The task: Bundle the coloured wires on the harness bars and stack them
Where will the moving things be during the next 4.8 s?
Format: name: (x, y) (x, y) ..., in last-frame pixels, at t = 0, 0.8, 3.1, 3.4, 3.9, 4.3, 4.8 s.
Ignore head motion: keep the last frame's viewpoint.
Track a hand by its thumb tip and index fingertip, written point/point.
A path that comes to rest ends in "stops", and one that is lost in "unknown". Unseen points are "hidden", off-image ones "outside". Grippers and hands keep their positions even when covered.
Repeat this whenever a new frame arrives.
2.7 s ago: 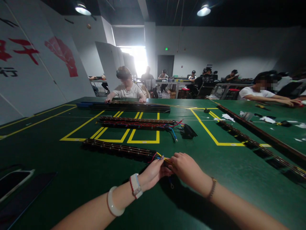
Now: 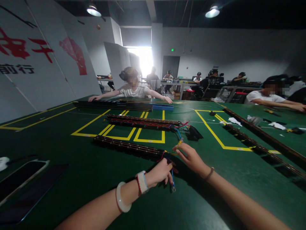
left hand: (173, 162)/(174, 165) (169, 167)/(169, 169) unknown
right hand: (178, 152)/(174, 151) (149, 153)/(151, 154) (171, 174)/(164, 160) (181, 152)/(179, 146) (171, 173)/(164, 164) (159, 210)/(147, 189) (177, 160)/(172, 150)

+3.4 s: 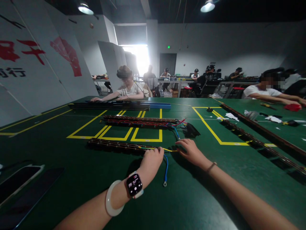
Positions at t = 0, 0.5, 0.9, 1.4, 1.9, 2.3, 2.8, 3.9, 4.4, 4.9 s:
left hand: (156, 156)/(161, 148) (154, 152)/(155, 151) (154, 154)/(155, 150) (154, 153)/(155, 150) (157, 153)/(160, 146) (171, 169)/(178, 161) (170, 163)/(165, 165) (173, 164)/(174, 164) (172, 162)/(174, 162) (171, 159)/(172, 162)
right hand: (178, 150)/(175, 144) (166, 172)/(160, 163) (155, 209)/(142, 189) (173, 158)/(168, 149) (178, 154)/(177, 154) (176, 149)/(175, 153) (176, 164)/(174, 156) (176, 161)/(175, 158) (175, 165)/(175, 165) (179, 159)/(177, 160)

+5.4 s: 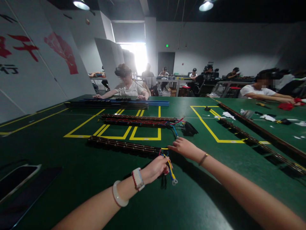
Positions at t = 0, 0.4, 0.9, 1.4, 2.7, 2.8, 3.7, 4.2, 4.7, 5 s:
left hand: (170, 159)/(169, 162) (170, 159)/(169, 162) (170, 158)/(170, 160) (167, 157)/(170, 161) (169, 157)/(170, 162) (170, 157)/(169, 166) (166, 155)/(159, 159) (157, 154)/(159, 149) (168, 167)/(172, 158) (169, 168)/(173, 159)
right hand: (175, 149)/(168, 147) (171, 147)/(166, 146) (176, 163)/(167, 160) (175, 164)/(169, 162) (167, 148)/(165, 142) (174, 149)/(171, 145) (177, 150)/(175, 149) (178, 151)/(175, 151) stops

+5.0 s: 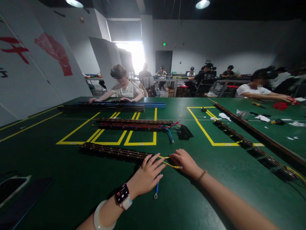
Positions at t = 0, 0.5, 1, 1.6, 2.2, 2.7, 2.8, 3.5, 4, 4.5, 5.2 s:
left hand: (163, 176)/(167, 166) (163, 176)/(169, 165) (163, 176)/(170, 164) (161, 170)/(159, 178) (163, 168)/(165, 169) (161, 159)/(164, 162) (162, 159)/(165, 163) (162, 158)/(164, 166) (162, 159)/(164, 166) (162, 158)/(165, 162) (163, 164)/(163, 162)
right hand: (172, 158)/(170, 158) (172, 157)/(169, 157) (173, 158)/(169, 157) (165, 175)/(169, 166) (168, 164)/(165, 164) (163, 167)/(161, 163) (163, 167)/(162, 164) (172, 154)/(175, 154) (169, 152)/(173, 151) (165, 170)/(161, 169) (148, 150)/(146, 147)

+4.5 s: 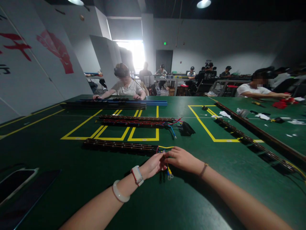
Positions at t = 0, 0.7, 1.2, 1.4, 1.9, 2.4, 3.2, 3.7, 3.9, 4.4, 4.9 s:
left hand: (166, 152)/(168, 156) (166, 158)/(167, 156) (164, 155)/(166, 155) (165, 157)/(166, 156) (164, 156)/(161, 164) (161, 155)/(156, 157) (165, 159)/(170, 156) (165, 162)/(160, 167) (166, 161)/(163, 166) (168, 155)/(169, 157) (167, 156)/(169, 158)
right hand: (169, 163)/(164, 163) (152, 144)/(150, 142) (146, 148)/(145, 148) (146, 149)/(143, 144) (171, 150)/(169, 148) (171, 149)/(169, 149) (171, 150)/(169, 149) (168, 153)/(168, 151) (166, 159)/(167, 155) (170, 155)/(168, 156) (169, 158)/(167, 158)

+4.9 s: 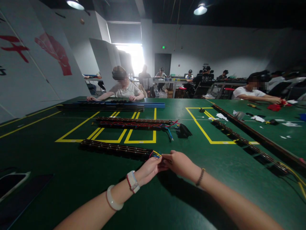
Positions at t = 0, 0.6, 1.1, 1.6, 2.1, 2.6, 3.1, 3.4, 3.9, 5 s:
left hand: (164, 158)/(166, 160) (162, 159)/(165, 160) (161, 157)/(163, 161) (162, 156)/(164, 158) (160, 159)/(164, 158) (162, 158)/(163, 158) (161, 159)/(163, 158) (162, 157)/(163, 160) (161, 163)/(155, 172) (133, 157)/(135, 144)
right hand: (165, 161)/(164, 161) (171, 152)/(173, 154) (169, 149)/(173, 150) (166, 164)/(161, 164) (161, 149)/(158, 149) (140, 151)/(140, 151) (142, 149)/(142, 146) (164, 148)/(164, 147) (167, 151)/(166, 151) (167, 151)/(167, 151)

